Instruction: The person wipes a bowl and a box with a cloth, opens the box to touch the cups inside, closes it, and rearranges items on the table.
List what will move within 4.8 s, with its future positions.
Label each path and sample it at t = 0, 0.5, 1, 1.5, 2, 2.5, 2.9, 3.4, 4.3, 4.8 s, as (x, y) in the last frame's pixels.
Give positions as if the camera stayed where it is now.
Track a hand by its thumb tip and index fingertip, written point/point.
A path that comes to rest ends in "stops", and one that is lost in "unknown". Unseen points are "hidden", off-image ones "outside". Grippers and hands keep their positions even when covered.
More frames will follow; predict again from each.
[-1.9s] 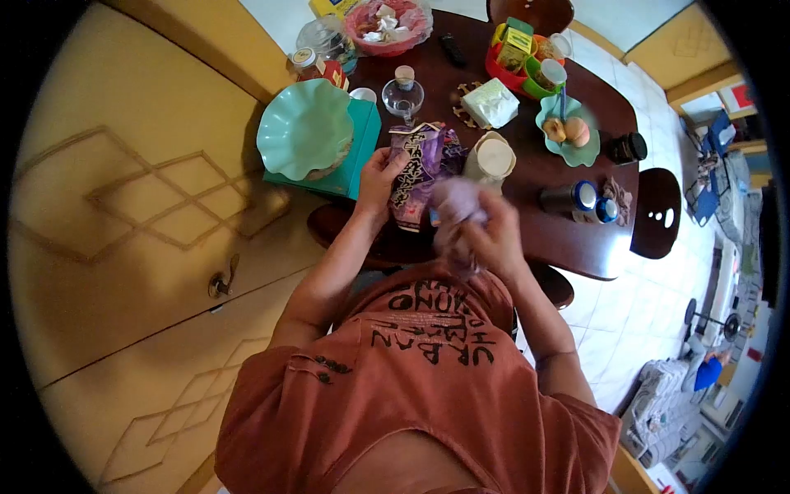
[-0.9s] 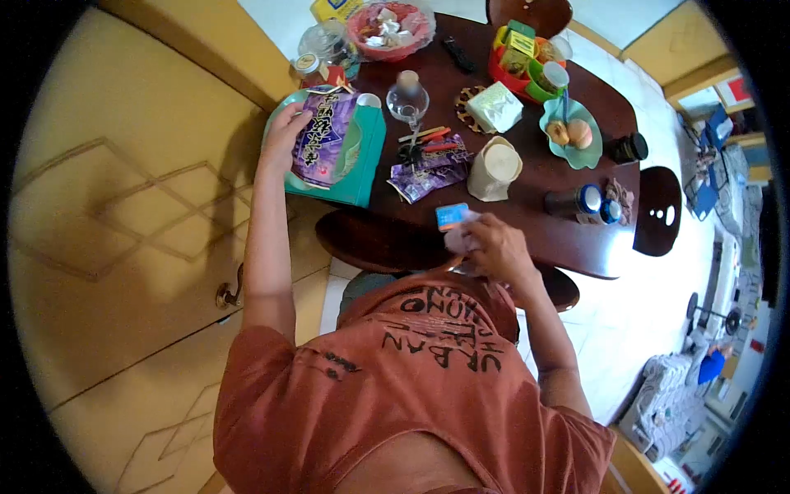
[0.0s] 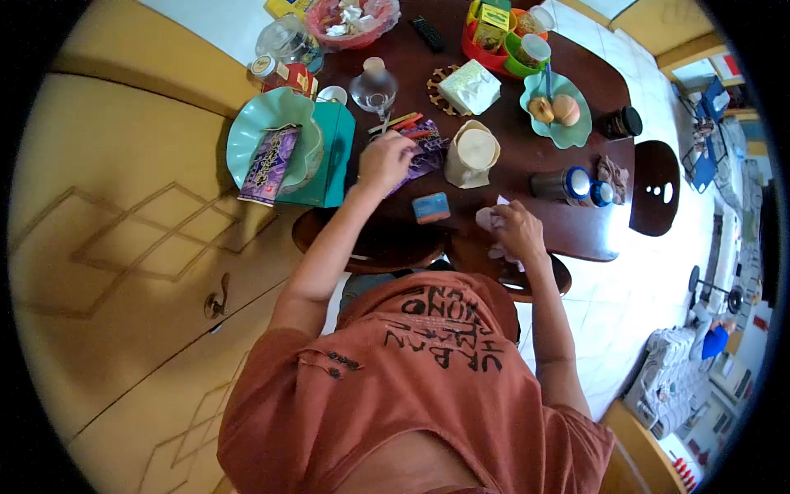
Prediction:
lilac cloth: (495, 227) (491, 226) (411, 179) (397, 190) (370, 254) (407, 251) (442, 235) (430, 150) (384, 245) (417, 238)
purple snack packet: (418, 153) (420, 148) (404, 205) (366, 179) (261, 147) (263, 156) stops
purple snack packet: hidden hidden hidden hidden (380, 179) (403, 161) (399, 141) (389, 210) (269, 149) (270, 149)
left hand: (410, 156)/(409, 148) (404, 132)/(400, 129) (399, 196)/(407, 171) (365, 178)/(372, 164) (235, 154)/(232, 147) (409, 183)/(400, 148) (392, 162)/(395, 148) (372, 208)/(389, 194) (263, 145)/(250, 119) (373, 165)/(372, 148)
right hand: (501, 228)/(497, 212) (496, 234)/(493, 210) (425, 191)/(417, 158) (407, 172)/(389, 163) (385, 253)/(368, 227) (424, 247)/(409, 220) (455, 231)/(446, 206) (439, 151)/(445, 136) (386, 236)/(368, 220) (418, 230)/(403, 215)

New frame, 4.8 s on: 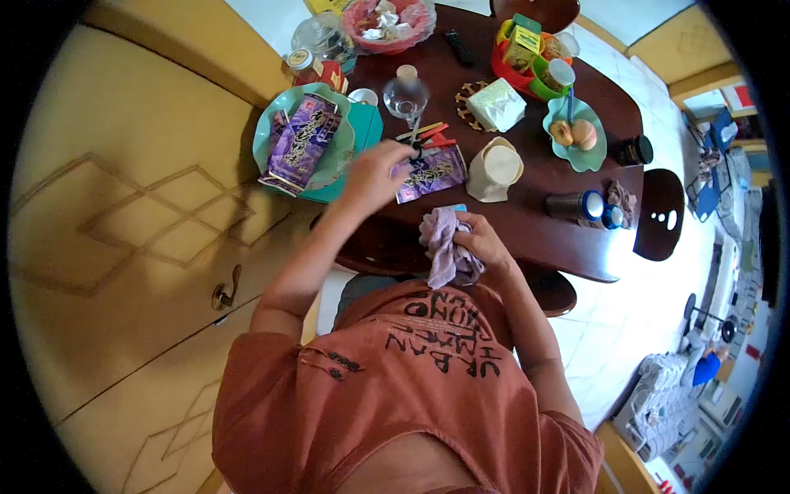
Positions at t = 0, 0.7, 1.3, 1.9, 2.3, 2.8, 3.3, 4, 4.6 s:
lilac cloth: (447, 246) (460, 209) (424, 229) (486, 230) (500, 224) (513, 224) stops
purple snack packet: (431, 173) (437, 186) (394, 192) (314, 143) (313, 156) stops
red and white snack pouch: hidden hidden (429, 168) (429, 168) (429, 168) (439, 162) (438, 161) (441, 186) (281, 177)
left hand: (409, 171)/(410, 154) (429, 183)/(439, 174) (375, 188)/(382, 172) (320, 136)/(317, 108) (367, 149)/(367, 133) (431, 183)/(437, 159) (429, 173)/(435, 157) (425, 188)/(430, 170) (279, 176)/(273, 159)
right hand: (447, 238)/(432, 222) (476, 228)/(475, 196) (423, 209)/(409, 203) (491, 224)/(492, 208) (501, 213)/(505, 200) (670, 440)/(671, 441) (678, 415)/(671, 421) (656, 440)/(647, 447) (597, 468)/(582, 476)

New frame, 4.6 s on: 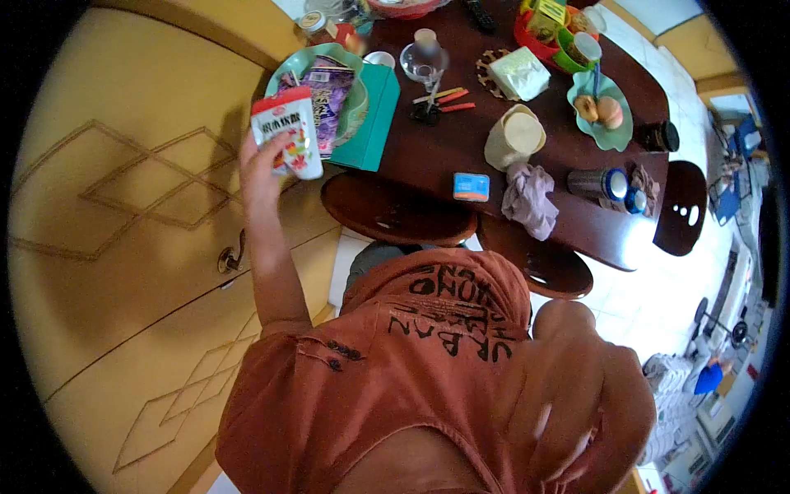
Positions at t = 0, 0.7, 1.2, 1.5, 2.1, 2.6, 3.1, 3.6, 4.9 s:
lilac cloth: (530, 199) (530, 199) (528, 188) (535, 195) (543, 200) (548, 208) stops
red and white snack pouch: (286, 133) (295, 105) (312, 95) (302, 102) stops
small blue and orange box: (470, 186) (470, 186) (470, 186) (470, 186) (473, 175) (434, 177) (385, 70) (368, 77) (367, 76)
left hand: (285, 134)/(280, 116) (290, 91)/(269, 72) (318, 103)/(299, 80) (370, 132)/(372, 110) (470, 195)/(476, 161) (439, 199)/(416, 144) (266, 135)/(267, 141) (271, 132)/(266, 116) (596, 208)/(594, 155)
right hand: (603, 490)/outside (571, 288)/(548, 249) (521, 208)/(536, 182) (532, 205)/(532, 180) (542, 211)/(548, 186) (450, 159)/(439, 149) (388, 75)/(403, 72) (369, 99)/(387, 79) (613, 195)/(627, 188)

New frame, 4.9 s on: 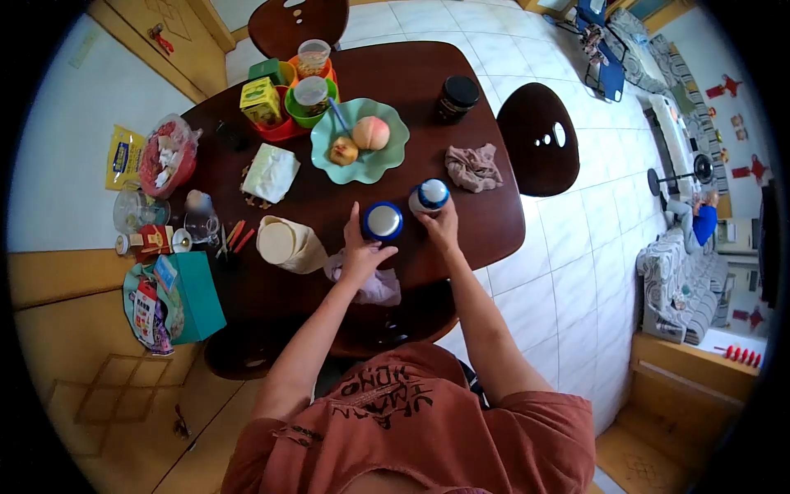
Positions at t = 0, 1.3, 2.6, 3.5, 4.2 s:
large steel flask with blue lid: (381, 222) (382, 205) stops
small bottle with blue lid: (430, 198) (417, 182) stops
brownish pink rag: (473, 167) (446, 237) (285, 287) (301, 320) (327, 329)
black-handled scissors: (225, 252) (223, 254) (237, 334) (146, 290) (145, 296)
left hand: (393, 249)/(354, 204) (236, 262)/(221, 253) (224, 346)/(229, 340) (150, 294)/(143, 286) (224, 256)/(220, 251)
right hand: (418, 213)/(430, 192) (440, 255)/(438, 239) (273, 289)/(272, 277) (299, 315)/(282, 307) (327, 326)/(311, 315)

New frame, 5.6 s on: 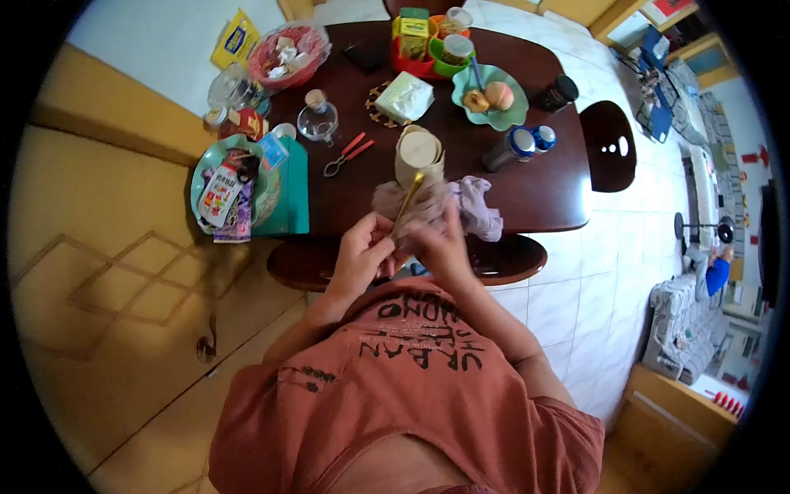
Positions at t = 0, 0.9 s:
brownish pink rag: (410, 207) (426, 212)
left hand: (392, 238)/(394, 236) (422, 237)/(423, 237)
right hand: (410, 228)/(424, 199) (422, 222)/(442, 181)

